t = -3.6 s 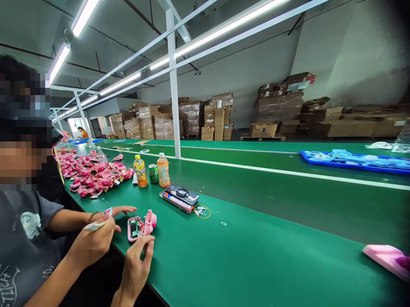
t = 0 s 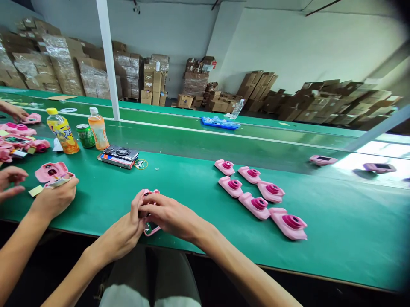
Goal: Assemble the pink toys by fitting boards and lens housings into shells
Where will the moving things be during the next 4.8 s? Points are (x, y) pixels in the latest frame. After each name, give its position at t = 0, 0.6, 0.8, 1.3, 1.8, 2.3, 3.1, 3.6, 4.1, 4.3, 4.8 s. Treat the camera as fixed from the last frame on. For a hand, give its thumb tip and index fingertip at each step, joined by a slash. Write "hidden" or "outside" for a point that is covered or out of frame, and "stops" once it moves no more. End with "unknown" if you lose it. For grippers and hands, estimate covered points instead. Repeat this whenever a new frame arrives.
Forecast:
pink toy camera: (151, 217) (145, 210) (145, 211) (144, 209) (144, 207) (146, 208) (152, 212) (146, 206) (153, 212) (162, 219) (157, 204)
left hand: (116, 199)/(121, 186) (142, 213)/(147, 210) (143, 214)/(146, 213) (143, 214)/(146, 215) (148, 226)/(150, 218) (144, 228)/(150, 217) (151, 227)/(161, 220) (133, 211)/(122, 189) unknown
right hand: (146, 217)/(138, 215) (153, 215)/(147, 215) (159, 217)/(153, 217) (154, 218)/(150, 219) (158, 219)/(149, 215) (133, 191)/(148, 194) (136, 206)/(149, 202) (155, 204)/(143, 205) (152, 208)/(140, 202) (157, 212)/(150, 209) (152, 194)/(149, 195)

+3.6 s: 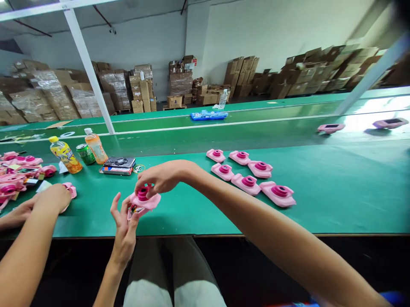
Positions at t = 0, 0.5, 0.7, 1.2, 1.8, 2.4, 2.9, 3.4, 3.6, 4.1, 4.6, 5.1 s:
pink toy camera: (144, 202) (148, 204) (157, 210) (151, 199) (145, 206) (135, 212) (133, 212) (129, 212) (129, 206) (138, 209) (175, 221) (294, 194)
pink toy camera: (69, 191) (69, 191) (69, 191) (69, 191) (69, 191) (69, 191) (69, 191) (69, 191) (69, 191) (69, 191) (69, 191) (120, 212)
right hand: (150, 197)/(140, 201) (145, 200)/(137, 198) (152, 204)/(147, 204) (146, 190)/(146, 192) (153, 190)/(160, 195) (148, 194)/(151, 195) (146, 191)/(156, 194) (140, 188)/(162, 196) (131, 197)/(147, 194) (143, 201)/(147, 197) (203, 243)/(200, 214) (314, 198)/(329, 190)

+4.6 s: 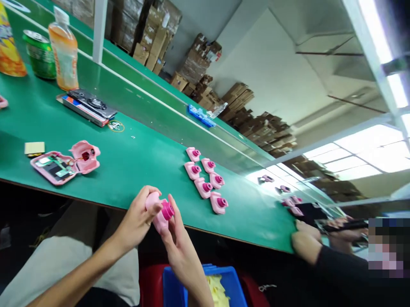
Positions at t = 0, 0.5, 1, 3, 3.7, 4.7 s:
pink toy camera: (160, 212) (242, 210) (232, 198) hidden hidden hidden
pink toy camera: (66, 164) (73, 164) (109, 175) (128, 179) (127, 179) (133, 180)
left hand: (159, 199)/(160, 198) (58, 178)/(63, 163) (91, 158)/(92, 159) (132, 178)/(127, 176) (126, 174)/(125, 161) (121, 179)/(121, 183)
right hand: (158, 225)/(164, 198) (237, 211)/(244, 208) unknown

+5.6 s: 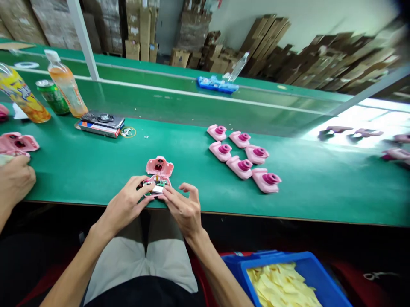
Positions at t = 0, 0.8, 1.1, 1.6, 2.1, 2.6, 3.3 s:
left hand: (151, 195)/(157, 187) (148, 192)/(152, 177) (149, 192)/(156, 177) (147, 193)/(157, 177) (146, 194)/(150, 190) (145, 195)/(148, 196) (149, 197)/(154, 180)
right hand: (165, 194)/(160, 193) (151, 192)/(157, 193) (156, 186)/(159, 192) (160, 185)/(159, 191) (156, 188)/(158, 189) (161, 186)/(160, 183) (183, 144)/(169, 158)

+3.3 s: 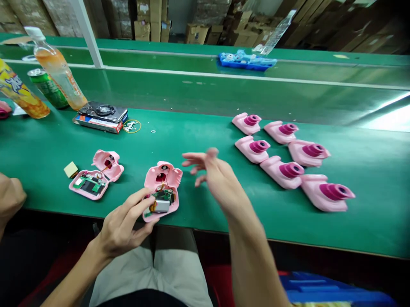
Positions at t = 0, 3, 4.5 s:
pink toy camera: (161, 192) (122, 200) (139, 204)
left hand: (151, 214)/(155, 196) (99, 192)/(107, 175) (134, 199)/(136, 181)
right hand: (198, 146)/(178, 162) (112, 201)/(121, 180) (115, 192)/(159, 200)

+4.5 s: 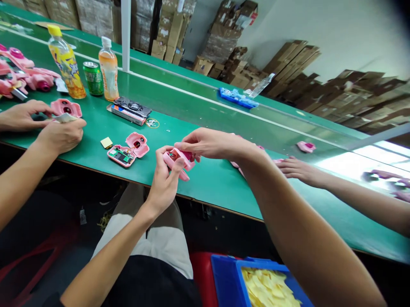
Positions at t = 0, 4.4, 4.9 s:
pink toy camera: (179, 161) (257, 143) (265, 150)
pink toy camera: (128, 150) (128, 150) (188, 173)
yellow adhesive backing paper: (106, 142) hidden (170, 157)
right hand: (171, 149)/(189, 162) (249, 139)/(249, 141) (175, 154)/(172, 154)

